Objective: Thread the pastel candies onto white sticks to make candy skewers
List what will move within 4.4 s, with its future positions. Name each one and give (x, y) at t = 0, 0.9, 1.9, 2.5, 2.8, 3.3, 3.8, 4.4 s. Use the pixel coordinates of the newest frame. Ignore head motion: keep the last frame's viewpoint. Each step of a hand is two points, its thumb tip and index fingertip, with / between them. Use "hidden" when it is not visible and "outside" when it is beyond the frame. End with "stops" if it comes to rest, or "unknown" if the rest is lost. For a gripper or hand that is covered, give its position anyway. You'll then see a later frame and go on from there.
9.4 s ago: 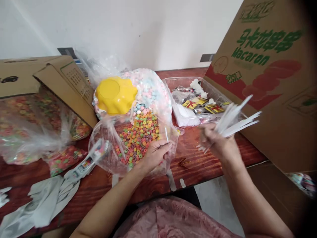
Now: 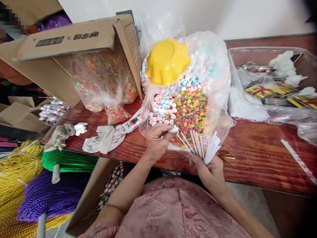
bundle of white sticks: (206, 148) (202, 147) (215, 140) (201, 141) (209, 137) (223, 142) (216, 146) (219, 145)
white skewer stick with stacked candies: (183, 142) (188, 143) (198, 134) (191, 137) (193, 135) (200, 137) (195, 141) (199, 141)
orange candy ring: hidden hidden (189, 121) (186, 123) (186, 126) (201, 137) (195, 140) (198, 140)
left hand: (178, 132)/(175, 129) (188, 144)/(190, 138) (192, 123)/(188, 123) (187, 125)/(187, 127) (189, 121)/(189, 123) (196, 133)/(196, 133) (154, 133)/(154, 132) (153, 126)/(157, 125)
right hand: (192, 154)/(194, 163) (187, 151)/(188, 162) (204, 145)/(209, 156) (198, 148)/(197, 153) (197, 143)/(199, 152) (203, 147)/(206, 156) (197, 150)/(199, 158) (201, 151)/(203, 159)

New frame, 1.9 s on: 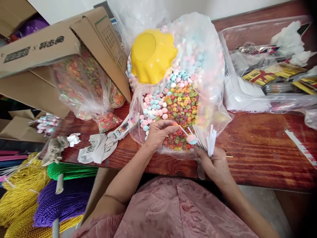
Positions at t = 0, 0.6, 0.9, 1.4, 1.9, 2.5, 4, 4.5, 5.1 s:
bundle of white sticks: (207, 141) (193, 144) (200, 139) (215, 144) (207, 150) (211, 149) (184, 147) (189, 149) (207, 149)
white skewer stick with stacked candies: (189, 136) (182, 139) (183, 138) (192, 139) (186, 145) (190, 144) (173, 146) (171, 145) (187, 145)
orange candy ring: (176, 124) (173, 127) (173, 131) (192, 139) (185, 144) (189, 143) hidden (169, 143) hidden
left hand: (179, 127)/(176, 126) (174, 130)/(175, 131) (174, 126)/(177, 126) (182, 140)/(185, 137) (145, 138)/(145, 136) (144, 130)/(149, 128) (159, 143)/(165, 136) (163, 138)/(160, 127) (184, 146)/(190, 138)
right hand: (196, 148)/(201, 160) (190, 151)/(189, 157) (188, 147)/(191, 156) (195, 151)/(198, 160) (188, 155)/(191, 163) (192, 156)/(195, 164) (183, 156)/(182, 160) (177, 155)/(178, 163) (187, 155)/(187, 163)

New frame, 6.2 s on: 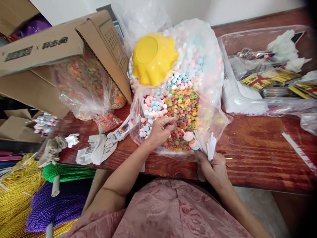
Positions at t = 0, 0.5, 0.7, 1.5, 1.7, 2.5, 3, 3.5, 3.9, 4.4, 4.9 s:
bundle of white sticks: (208, 146) (202, 146) (217, 146) (205, 153) (202, 149) (209, 143) (208, 142) (199, 151) (223, 144) (201, 154) (199, 156)
white skewer stick with stacked candies: (191, 139) (188, 141) (201, 141) (189, 148) (186, 145) (192, 139) (189, 137) (184, 147) (201, 137) (183, 149) (181, 150)
orange candy ring: (191, 141) (189, 142) (201, 141) (190, 148) (187, 147) hidden hidden hidden (203, 139) (185, 151) (183, 152)
green candy ring: hidden hidden hidden (177, 133) (176, 137) (181, 134) (183, 132) (191, 131) (196, 130) (177, 144) (174, 146)
left hand: (174, 125)/(178, 121) (172, 131)/(175, 129) (174, 134)/(178, 135) (180, 137)/(179, 134) (179, 140)/(176, 135) (192, 142)/(193, 133) (180, 137)/(178, 127) unknown
right hand: (196, 152)/(192, 154) (195, 153)/(193, 155) (205, 153)/(205, 159) (197, 160)/(197, 165) (194, 157)/(193, 161) (197, 150)/(201, 161) (192, 148)/(193, 157) (186, 158)/(189, 162) (202, 151)/(206, 156) (190, 163)/(196, 170) (189, 164)/(196, 172)

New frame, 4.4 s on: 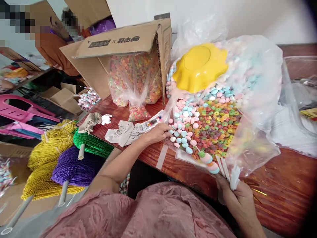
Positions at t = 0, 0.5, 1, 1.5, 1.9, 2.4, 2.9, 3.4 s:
bundle of white sticks: (230, 174) (227, 175) (218, 173) (229, 171) (225, 173) (224, 169) (215, 172) (220, 170)
white skewer stick with stacked candies: (208, 161) (205, 162) (194, 161) (203, 156) (201, 156) (202, 156) (195, 154) (199, 152)
orange candy ring: (210, 164) (207, 165) (198, 164) (208, 160) (207, 160) (207, 160) (200, 158) (205, 156)
green candy ring: (202, 154) (198, 156) (189, 154) (201, 151) (199, 149) (198, 151) (194, 146) (203, 146)
left hand: (173, 135)/(173, 136) (171, 134)/(171, 138) (179, 142)/(178, 139) (202, 146)/(200, 138) (198, 140)/(196, 132) (197, 143)/(195, 134) (195, 143)/(203, 139) (206, 145)/(215, 140)
right hand: (214, 178)/(219, 188) (212, 178)/(219, 190) (208, 176)/(209, 185) (216, 175)/(220, 188) (217, 176)/(211, 176) (216, 175)/(209, 166) (211, 178)/(205, 179) (216, 173)/(208, 171)

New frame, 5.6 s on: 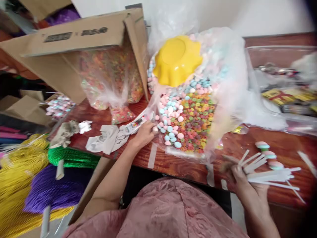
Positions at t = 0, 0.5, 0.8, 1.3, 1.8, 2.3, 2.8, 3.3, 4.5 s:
bundle of white sticks: hidden hidden (268, 152) (215, 145) (222, 145) (219, 154) (209, 154) (213, 161) (236, 158)
white skewer stick: hidden hidden hidden (201, 138) (192, 146) (192, 148) (190, 149) (187, 152) (210, 145)

